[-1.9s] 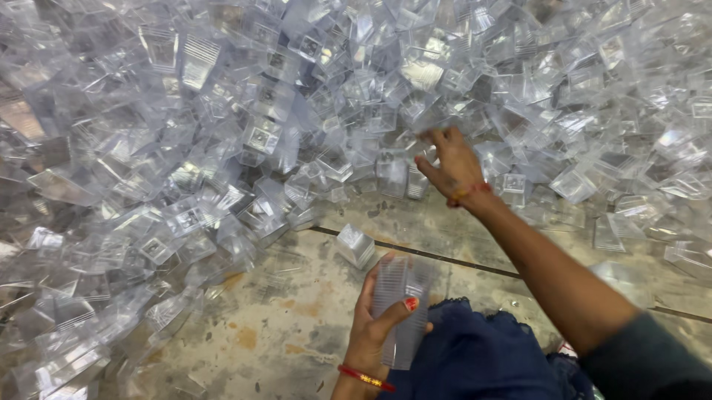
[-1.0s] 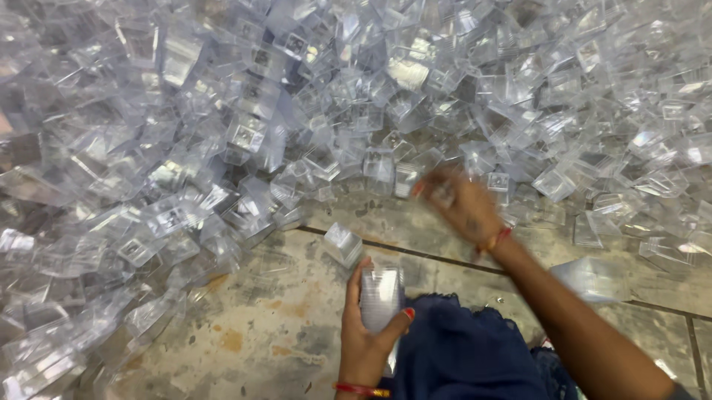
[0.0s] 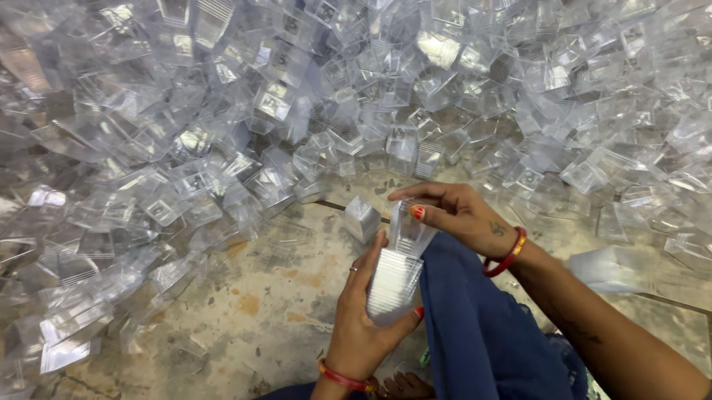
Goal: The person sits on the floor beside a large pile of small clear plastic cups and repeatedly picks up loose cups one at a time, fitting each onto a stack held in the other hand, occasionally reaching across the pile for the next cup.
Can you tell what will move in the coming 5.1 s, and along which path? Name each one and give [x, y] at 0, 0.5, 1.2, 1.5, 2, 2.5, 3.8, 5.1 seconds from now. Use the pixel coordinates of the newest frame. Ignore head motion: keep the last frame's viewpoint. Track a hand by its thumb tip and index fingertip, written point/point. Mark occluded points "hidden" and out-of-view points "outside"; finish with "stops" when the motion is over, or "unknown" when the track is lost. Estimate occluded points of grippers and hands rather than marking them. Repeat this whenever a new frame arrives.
clear plastic cup: [409, 228] [392, 248] hidden hidden hidden hidden hidden hidden
left hand: [417, 314]/[382, 233] [410, 320]/[372, 239] [411, 320]/[373, 238] [410, 321]/[375, 237] [407, 324]/[368, 246] [399, 320]/[371, 258] [394, 322]/[374, 261] [400, 324]/[391, 246]
right hand: [416, 212]/[394, 198] [397, 247]/[374, 226] [400, 242]/[390, 255] [408, 240]/[395, 252] [425, 237]/[400, 234] [402, 283]/[392, 253] [407, 276]/[397, 238] [434, 256]/[417, 229]

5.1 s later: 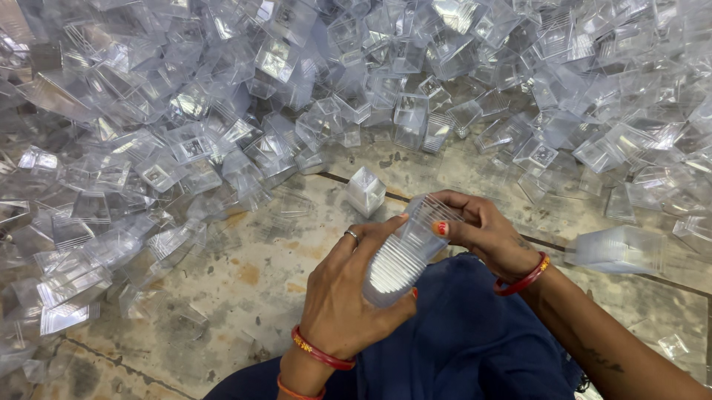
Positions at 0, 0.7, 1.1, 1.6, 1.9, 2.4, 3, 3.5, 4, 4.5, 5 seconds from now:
tall stack of clear plastic cups: [403, 256] [397, 256] [401, 262] [399, 261] [362, 264] [376, 296] [388, 293] [385, 302] stops
left hand: [408, 296]/[401, 216] [401, 290]/[375, 197] [409, 301]/[400, 215] [405, 301]/[392, 223] [379, 291]/[347, 210] [386, 300]/[380, 230] [390, 299]/[394, 233] [384, 301]/[391, 242] [387, 302]/[401, 241] [402, 301]/[391, 244] [396, 299]/[395, 237]
right hand: [442, 230]/[424, 203] [446, 214]/[428, 197] [435, 230]/[417, 210] [439, 227]/[425, 204] [455, 200]/[448, 179] [439, 206]/[425, 211] [424, 227]/[398, 220] [431, 216]/[405, 219] [429, 225]/[405, 222] stops

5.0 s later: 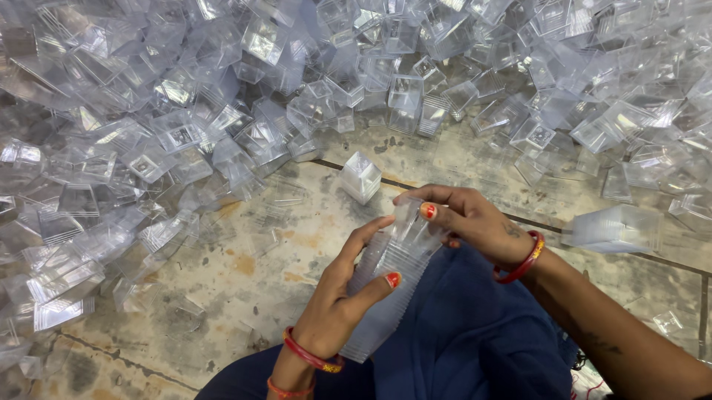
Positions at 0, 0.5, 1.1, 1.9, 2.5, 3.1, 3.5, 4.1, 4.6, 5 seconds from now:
tall stack of clear plastic cups: [384, 291] [373, 294] [394, 291] [371, 297] [364, 326] outside outside outside stops
left hand: [394, 284]/[392, 221] [377, 283]/[374, 225] [401, 285]/[397, 216] [373, 281]/[367, 226] [387, 308]/[355, 235] outside/[94, 376] outside [226, 240]/[214, 230] [300, 261]/[302, 260] [373, 285]/[372, 263]
right hand: [424, 209]/[402, 203] [444, 187]/[418, 190] [418, 222]/[396, 222] [439, 192]/[414, 192] [398, 257]/[378, 252] [396, 327]/[372, 298] [403, 310]/[382, 281] [319, 251]/[288, 238] [356, 290]/[355, 229] [460, 280]/[470, 260]

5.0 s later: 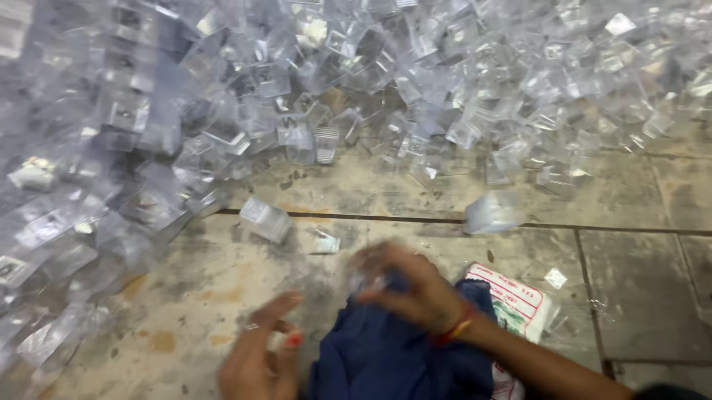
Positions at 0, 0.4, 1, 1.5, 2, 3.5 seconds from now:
short stack of clear plastic cups: [265, 220] [265, 220] [264, 229] [307, 245] [322, 194] [303, 174]
medium stack of clear plastic cups: [494, 212] [494, 212] [494, 212] [494, 212] [494, 212] [473, 193]
left hand: [288, 330]/[286, 307] [245, 333]/[239, 311] [288, 248]/[250, 226] [282, 241]/[248, 212] [217, 355]/[191, 331] outside
right hand: [368, 301]/[372, 279] [509, 224]/[515, 181] [283, 236]/[252, 226] [326, 263]/[309, 217] [328, 222]/[312, 159] [442, 214]/[463, 190]

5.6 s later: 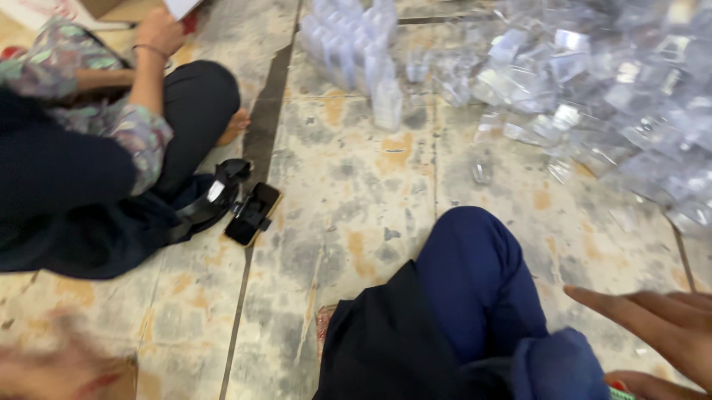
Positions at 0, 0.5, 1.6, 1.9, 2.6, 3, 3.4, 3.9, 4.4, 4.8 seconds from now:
left hand: [86, 303]/outside [440, 286]/[410, 242] [577, 390]/[592, 378] [610, 398]/[626, 386] outside/[629, 390] outside/[628, 392] outside/[636, 391] outside/[649, 390] stops
right hand: [616, 376]/[573, 287] [649, 333]/[648, 274] outside outside outside outside outside outside outside outside

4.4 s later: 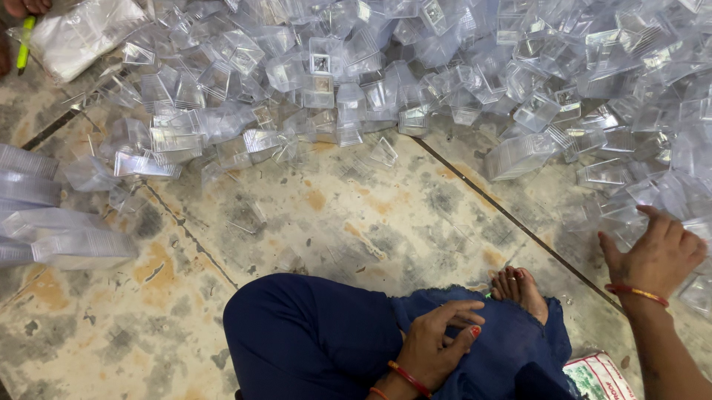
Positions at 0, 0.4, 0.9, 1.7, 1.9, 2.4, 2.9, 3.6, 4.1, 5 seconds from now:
small bunch of nested clear cups: [632, 222] [622, 242] [444, 248] [433, 251] [431, 247] [429, 243] [429, 254] [448, 276] [429, 254] [431, 252]
left hand: [476, 330]/[481, 303] [476, 329]/[480, 303] [445, 240]/[425, 203] [413, 239]/[414, 215] [413, 240]/[412, 213] [433, 259]/[415, 210] [434, 256]/[432, 232] [461, 291]/[462, 242] [437, 251]/[437, 223] [419, 236]/[434, 221]
right hand: [603, 240]/[643, 222] [574, 244]/[621, 231] [450, 233]/[437, 221] [450, 249]/[445, 232] [442, 258]/[447, 243] [440, 265]/[441, 254] [518, 235]/[522, 222] [463, 282]/[461, 273] [611, 249]/[616, 248] [570, 207]/[560, 192]

